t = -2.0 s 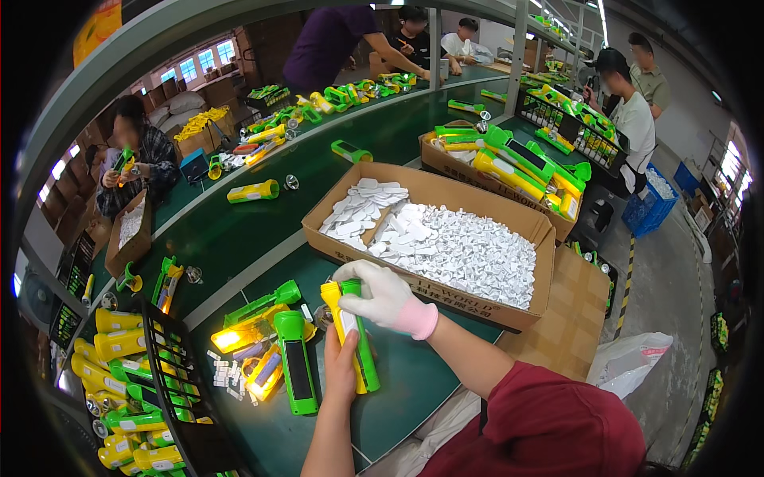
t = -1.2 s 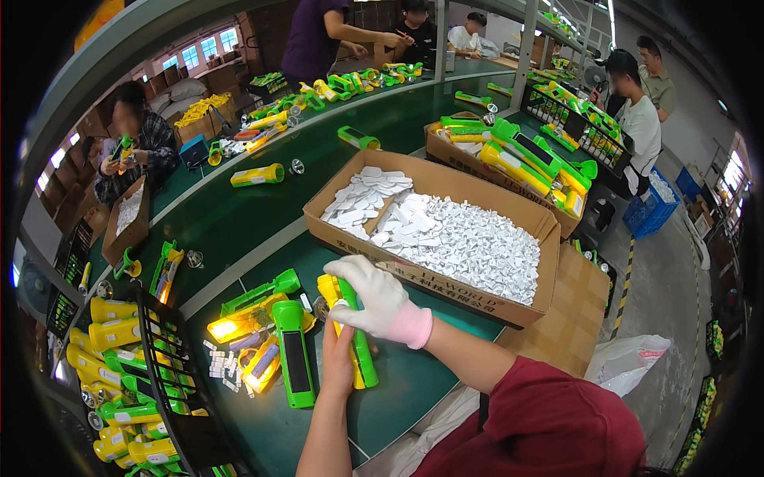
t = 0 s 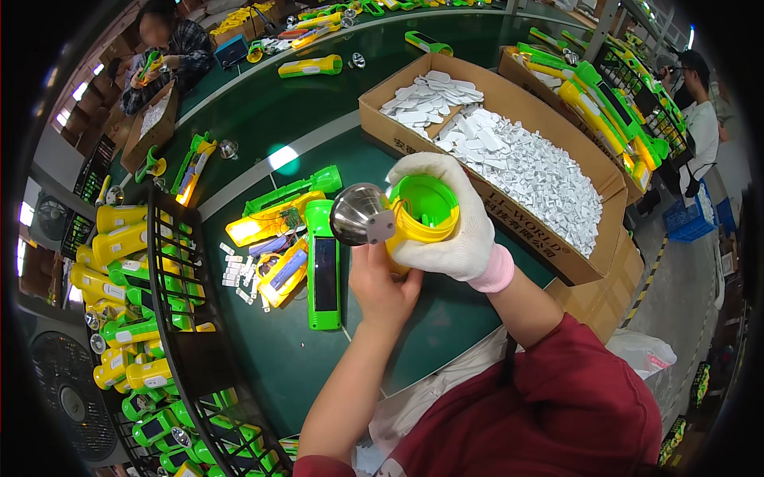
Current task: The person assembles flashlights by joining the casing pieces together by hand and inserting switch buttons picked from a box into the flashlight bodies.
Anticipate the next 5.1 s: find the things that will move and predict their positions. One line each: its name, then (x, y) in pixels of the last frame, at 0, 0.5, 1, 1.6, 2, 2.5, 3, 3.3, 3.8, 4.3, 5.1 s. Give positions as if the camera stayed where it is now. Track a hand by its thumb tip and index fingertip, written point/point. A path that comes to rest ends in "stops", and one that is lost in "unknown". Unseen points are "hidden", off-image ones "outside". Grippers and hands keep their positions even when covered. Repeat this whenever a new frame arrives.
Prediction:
yellow and green flashlight: (415, 227) (407, 216) (417, 226) (398, 221) (395, 224) (389, 220) (366, 218) (365, 217) (366, 218) (388, 218) (396, 222)
small white switch button: hidden hidden hidden hidden (527, 182) (443, 226) (391, 215) (399, 226) (404, 232) (393, 201) (400, 201)
left hand: (418, 258)/(382, 223) (409, 249)/(374, 208) (431, 251)/(413, 228) (415, 236)/(405, 224) (413, 237)/(405, 225) (410, 242)/(405, 215) (395, 227)/(382, 213) (401, 232)/(382, 215) (404, 234)/(385, 219) (423, 240)/(398, 220) (429, 247)/(403, 222)
right hand: (397, 247)/(403, 172) (408, 211)/(394, 171) (424, 159)/(402, 171) (539, 185)/(531, 163) (536, 189)/(533, 181) (458, 238)/(457, 227) (404, 229)/(401, 220) (419, 233)/(405, 229) (412, 239)/(412, 228) (397, 204)/(398, 200) (399, 206)/(391, 171)

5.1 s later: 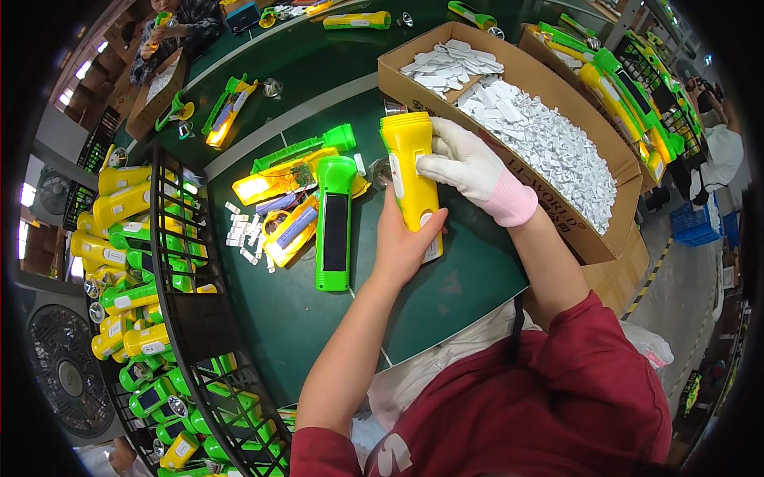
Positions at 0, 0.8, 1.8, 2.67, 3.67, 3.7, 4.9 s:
yellow and green flashlight: (413, 182) (414, 184) (399, 182) (404, 181) (457, 205) (460, 209) (350, 47)
left hand: (445, 211)/(419, 185) (446, 213)/(422, 189) (436, 208)/(408, 187) (441, 212)/(406, 177) (427, 215)/(422, 187) (423, 215)/(424, 187) (431, 212)/(428, 203)
right hand: (419, 165)/(410, 130) (419, 162)/(401, 141) (401, 158)/(387, 124) (409, 156)/(402, 121) (506, 243)/(478, 182) (522, 250)/(487, 188) (342, 42)/(350, 37)

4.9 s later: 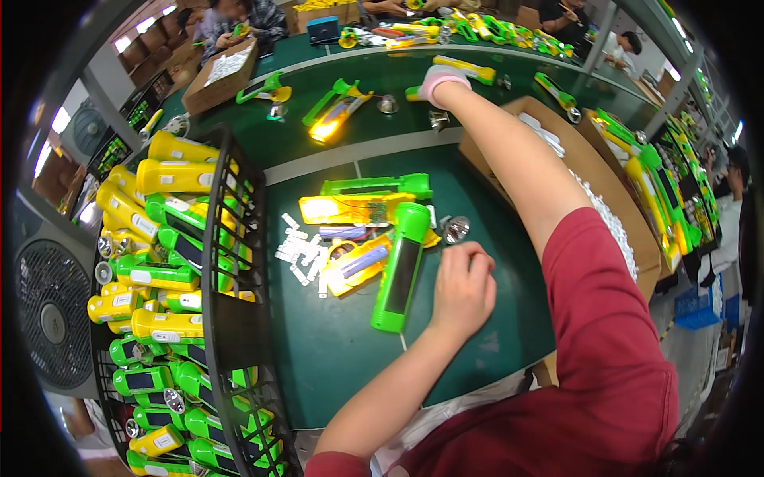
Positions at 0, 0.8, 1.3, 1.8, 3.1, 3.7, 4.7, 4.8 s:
yellow and green flashlight: (337, 111) (337, 111) (343, 99) (356, 116) (481, 252) (484, 256) (487, 264) (486, 264)
left hand: (484, 274)/(486, 266) (492, 282)/(481, 257) (497, 282)/(484, 253) (477, 269)/(483, 260) (429, 232)/(469, 223) (446, 232)/(470, 230) (476, 250)/(479, 238) (470, 247)/(474, 235)
right hand: (424, 89)/(431, 84) (328, 130)/(296, 115) (328, 123)/(318, 117) (363, 143)/(342, 123) (468, 275)/(487, 231) (470, 287)/(492, 237) (471, 301)/(482, 243) (476, 303)/(478, 251)

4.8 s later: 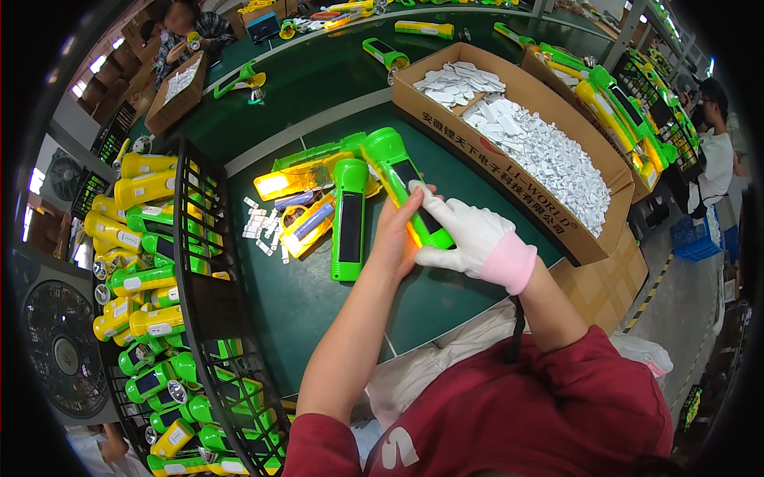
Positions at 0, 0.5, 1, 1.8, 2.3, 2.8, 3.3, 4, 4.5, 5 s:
yellow and green flashlight: (405, 188) (418, 222) (437, 212) (423, 191) (420, 185) (409, 182) (410, 183) (438, 195) (449, 206) (453, 205)
oblong white switch cover: hidden hidden hidden hidden (516, 99) (450, 168) (418, 147) (445, 126) (458, 115) (469, 107)
left hand: (414, 188)/(421, 178) (393, 248)/(437, 239) (449, 243)/(456, 219) (429, 199)/(434, 192) (434, 197)/(430, 183) (422, 191)/(418, 178) (423, 192)/(422, 178) (447, 206)/(445, 194) (451, 214)/(458, 203) (454, 212)/(462, 201)
right hand: (430, 241)/(423, 191) (457, 147)/(431, 146) (431, 169)/(421, 177) (506, 130)/(516, 124) (514, 110)/(522, 108) (452, 176)/(437, 182) (419, 145)/(417, 153) (456, 131)/(443, 130) (464, 118)/(456, 120) (477, 110)/(468, 115)

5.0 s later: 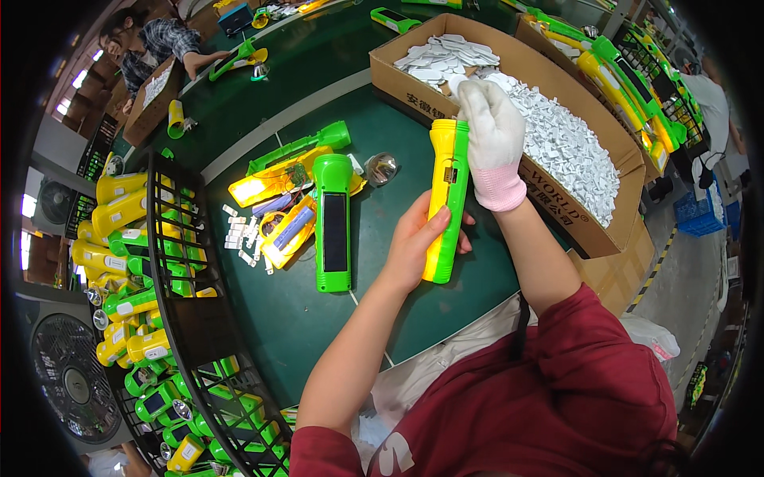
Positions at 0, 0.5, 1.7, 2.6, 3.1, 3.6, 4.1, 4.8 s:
yellow and green flashlight: (445, 199) (448, 200) (415, 185) (414, 189) (423, 209) (429, 212) (421, 208) (431, 191)
oblong white switch cover: (457, 85) (447, 97) (421, 163) (418, 172) (430, 187) (432, 194) (419, 189) (404, 176)
left hand: (446, 209)/(455, 193) (448, 211)/(458, 195) (430, 200)/(420, 174) (445, 209)/(415, 177) (433, 200)/(426, 190) (437, 204)/(439, 189) (433, 200)/(435, 185) (455, 222)/(411, 183)
right hand: (466, 88)/(456, 94) (458, 96)/(445, 106) (429, 174)/(424, 168) (427, 190)/(419, 169) (431, 148)/(426, 133) (416, 152)/(420, 150) (401, 168)/(410, 142) (464, 139)/(410, 126)

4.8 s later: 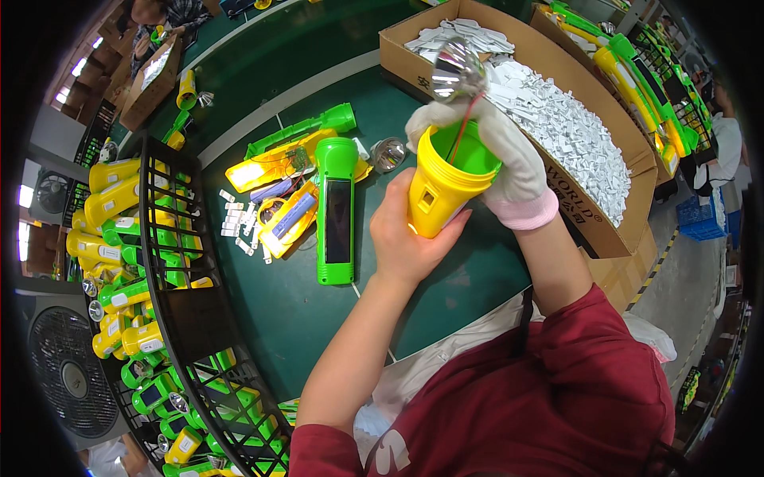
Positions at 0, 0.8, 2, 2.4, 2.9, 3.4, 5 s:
yellow and green flashlight: (445, 181) (391, 171) (408, 178) (398, 173) (391, 168) (389, 168) (402, 170)
oblong white switch cover: (414, 163) (398, 148) (418, 154) (403, 142) hidden hidden (375, 153)
small white switch button: hidden hidden (576, 111) (411, 161) (395, 151) hidden (420, 146)
left hand: (466, 214)/(422, 170) (358, 165)/(413, 161) (382, 165)/(430, 160) (394, 170)/(415, 162) (385, 161)/(394, 147) (369, 174)/(389, 156) (379, 168)/(409, 158)
right hand: (487, 127)/(427, 109) (441, 175)/(442, 173) (587, 120)/(574, 100) (420, 164)/(407, 134) (416, 161)/(402, 148) (434, 156)/(432, 151) (427, 144)/(420, 143)

